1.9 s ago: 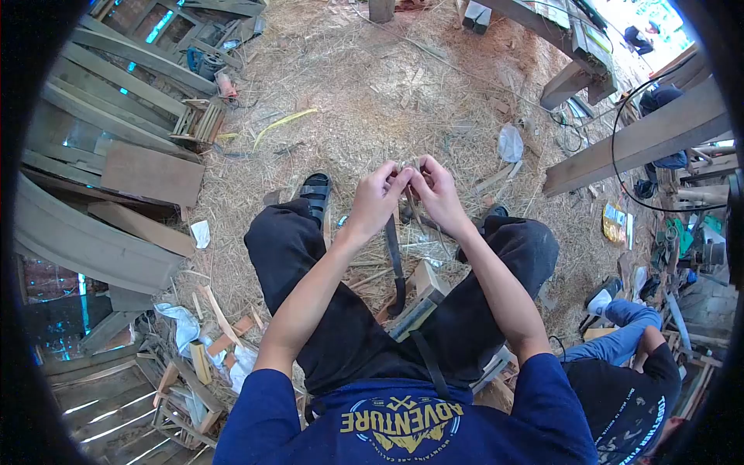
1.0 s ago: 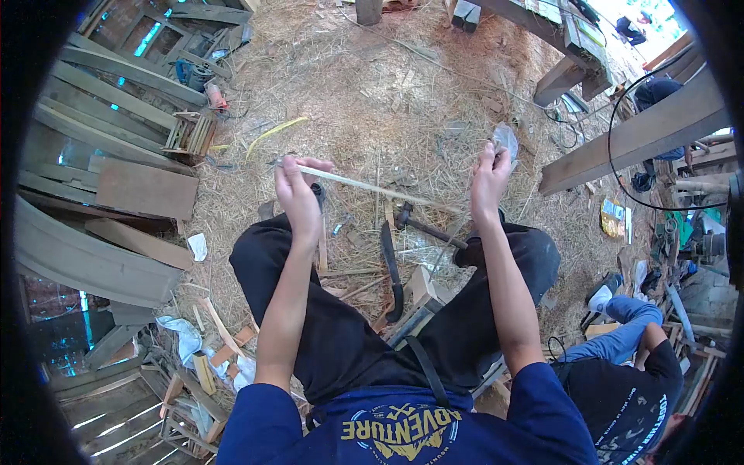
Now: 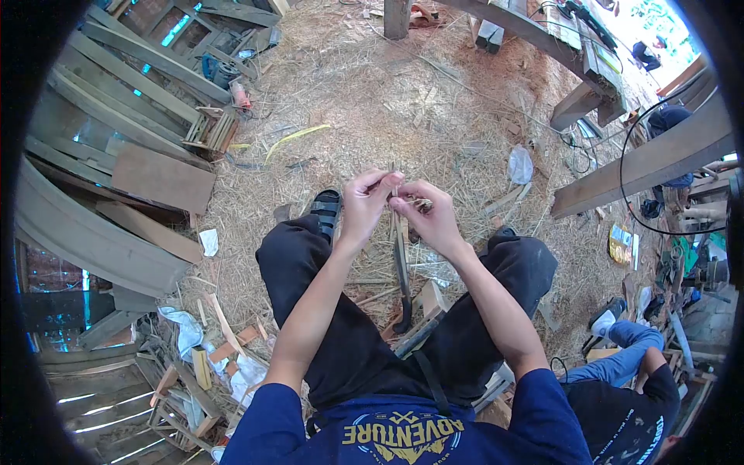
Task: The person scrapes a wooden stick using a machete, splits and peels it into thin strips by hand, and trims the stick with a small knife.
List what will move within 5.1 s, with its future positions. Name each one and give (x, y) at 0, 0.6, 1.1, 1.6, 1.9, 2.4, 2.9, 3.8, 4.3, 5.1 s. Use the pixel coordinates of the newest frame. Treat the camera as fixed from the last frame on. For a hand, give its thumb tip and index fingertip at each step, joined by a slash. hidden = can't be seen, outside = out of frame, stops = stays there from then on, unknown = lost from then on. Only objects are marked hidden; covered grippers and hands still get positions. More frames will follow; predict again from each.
flat pale wooden strip: (399, 227) (409, 222) (412, 236) (421, 234) (426, 230) (425, 237) (408, 238) (405, 214) (411, 208) (408, 218)
thin flexible split wooden strip: (423, 206) (441, 202) (435, 213) (448, 205) (455, 202) (441, 221) (422, 212) (437, 201) (443, 200) (467, 210)
left hand: (395, 178)/(399, 178) (411, 191)/(412, 185) (414, 192)/(410, 199) (390, 179)/(395, 185) (409, 189)/(414, 195) (404, 183)/(411, 192) (392, 180)/(399, 190) (413, 202)/(419, 201) (418, 205)/(420, 196) (412, 221)/(416, 213)
right hand: (396, 203)/(400, 193) (413, 202)/(414, 199) (413, 205)/(416, 202) (441, 191)/(441, 193) (440, 191)/(438, 190) (427, 210)/(425, 203) (411, 202)/(408, 199) (422, 197)/(421, 191) (426, 205)/(426, 196) (428, 220)/(429, 212)

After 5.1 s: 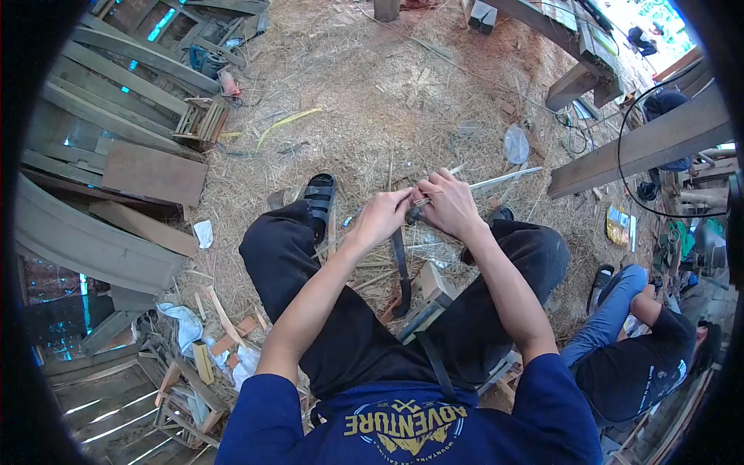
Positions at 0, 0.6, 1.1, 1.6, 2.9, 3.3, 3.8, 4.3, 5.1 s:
flat pale wooden strip: (405, 198) (418, 211) (414, 207) (387, 195) (412, 187) (407, 189) (381, 190) (394, 182) (417, 185)
thin flexible split wooden strip: (465, 188) (461, 200) (450, 205) (422, 229) (436, 177) (434, 177) (417, 179) (423, 179) (450, 198)
left hand: (409, 201)/(413, 193) (417, 216)/(422, 212) (416, 201)/(428, 201) (388, 175)/(395, 178) (432, 189)/(431, 196) (419, 181)/(417, 195) (385, 166)/(377, 186) (405, 178)/(393, 195) (427, 178)/(438, 184)
right hand: (425, 200)/(426, 191) (435, 222)/(431, 217) (429, 215)/(429, 211) (402, 244)/(411, 241) (434, 161)/(438, 154) (429, 173)/(431, 166) (429, 190)/(433, 182) (439, 186)/(434, 167) (436, 157)/(435, 150)

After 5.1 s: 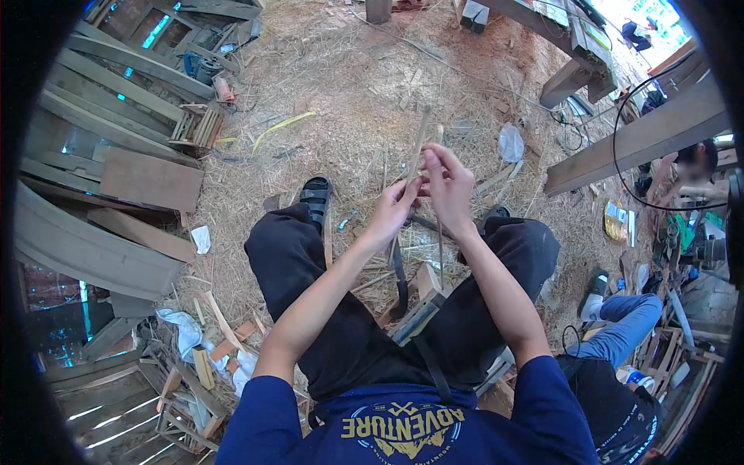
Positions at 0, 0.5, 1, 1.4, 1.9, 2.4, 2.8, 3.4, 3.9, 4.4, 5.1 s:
flat pale wooden strip: (408, 186) (421, 190) (423, 177) (405, 171) (406, 190) (388, 194) (394, 188) (393, 188) (380, 185) (392, 187) (395, 179)
thin flexible split wooden strip: (441, 198) (442, 193) (444, 170) (428, 159) (421, 186) (407, 182) (412, 181) (411, 180) (410, 199) (406, 201) (413, 181)
left hand: (418, 179)/(429, 184) (429, 189)/(438, 190) (435, 179)/(447, 174) (419, 168)/(430, 180) (417, 187)/(420, 206) (399, 188)/(409, 203) (405, 183)/(415, 199) (405, 180)/(414, 199) (386, 167)/(402, 181) (407, 183)/(412, 191) (418, 170)/(421, 172)
right hand: (425, 157)/(424, 150) (440, 142)/(430, 135) (455, 138)/(451, 129) (452, 135)/(450, 131) (467, 142)/(466, 146) (430, 166)/(423, 162) (429, 156)/(425, 169) (429, 156)/(427, 170) (441, 152)/(439, 165) (439, 156)/(438, 172) (432, 153)/(433, 166)

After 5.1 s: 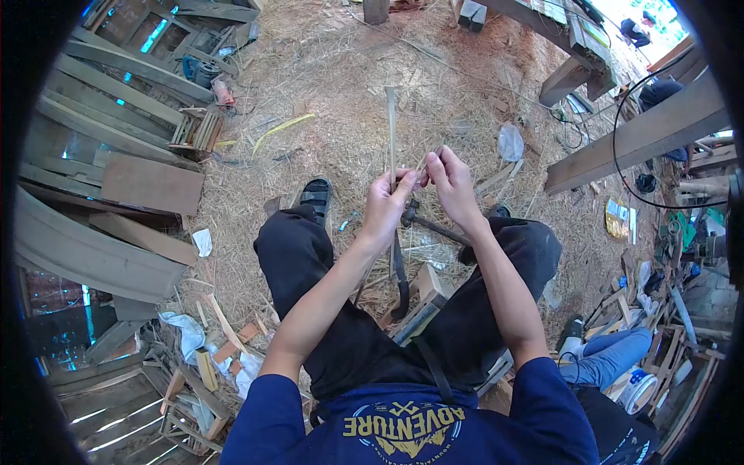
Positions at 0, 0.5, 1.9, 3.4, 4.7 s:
flat pale wooden strip: (393, 181) (391, 179) (391, 192) (398, 206) (389, 198)
thin flexible split wooden strip: (410, 184) (414, 174) (408, 185) (413, 176) (403, 220)
left hand: (415, 173)/(419, 174) (411, 175)/(412, 178) (407, 181)/(409, 180) (408, 186)/(400, 188) (406, 189)/(411, 193)
right hand: (429, 155)/(431, 168) (429, 161)/(435, 173) (426, 164)/(434, 180) (432, 166)/(435, 167) (409, 181)/(409, 192)

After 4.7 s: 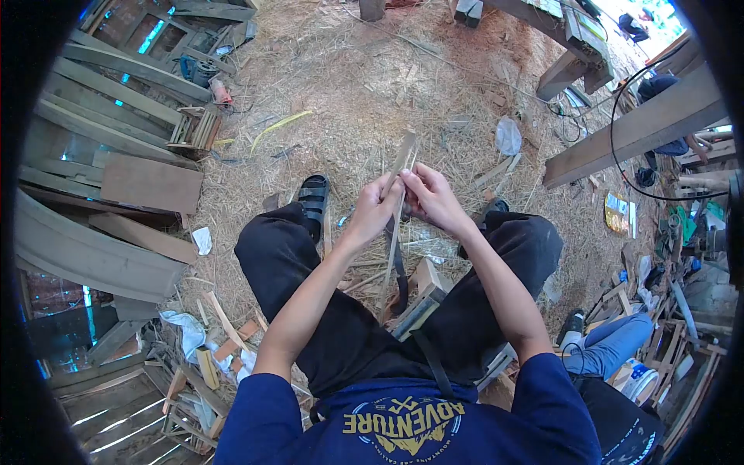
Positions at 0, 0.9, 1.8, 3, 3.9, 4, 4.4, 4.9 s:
thin flexible split wooden strip: (399, 212) (387, 222) (398, 210) (409, 208) (410, 201) (408, 198) (403, 188) (400, 182)
left hand: (402, 181)/(407, 186) (399, 185)/(397, 186) (394, 178)/(397, 190) (397, 191)/(386, 195) (412, 190)/(413, 201) (409, 188)/(409, 198) (398, 183)/(399, 197) (399, 177)/(401, 191)
right hand: (405, 173)/(404, 184) (411, 171)/(410, 186) (397, 187)/(400, 204) (414, 199)/(421, 209) (414, 184)/(409, 199) (413, 184)/(411, 201) (403, 197)/(411, 209) (401, 190)/(408, 206)

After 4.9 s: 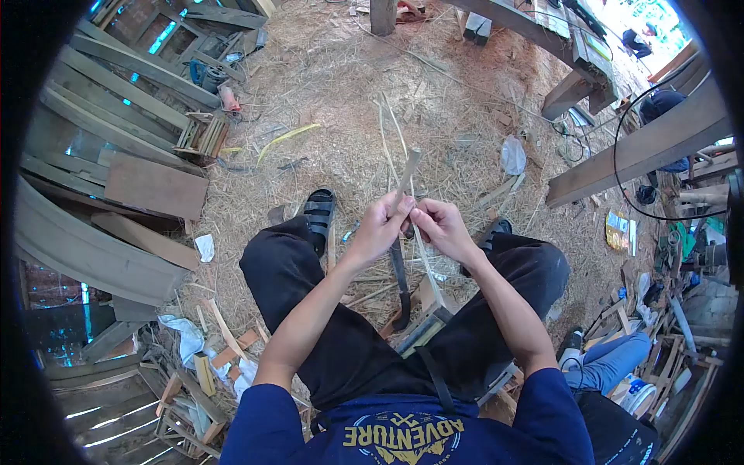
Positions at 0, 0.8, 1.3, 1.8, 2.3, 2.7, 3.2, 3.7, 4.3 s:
flat pale wooden strip: (395, 202) (377, 200) (370, 186) (391, 200) (388, 208) (364, 192) (392, 202) (393, 207) (391, 208)
thin flexible split wooden strip: (412, 203) (405, 201) (400, 190) (411, 184) (406, 182) (421, 162) (424, 173) (426, 171) (437, 161)
left hand: (411, 199)/(412, 213) (392, 194)/(390, 208) (382, 181)/(386, 195) (408, 198)/(405, 207) (399, 208)/(386, 210) (374, 194)/(364, 198) (406, 202)/(411, 207) (408, 204)/(409, 209) (405, 202)/(402, 205)
right hand: (412, 212)/(419, 227) (411, 205)/(422, 218) (401, 223)/(408, 236) (412, 209)/(409, 221) (406, 216)/(414, 222) (414, 202)/(419, 212) (417, 190)/(412, 202) (411, 198)/(408, 214) (418, 206)/(417, 210)

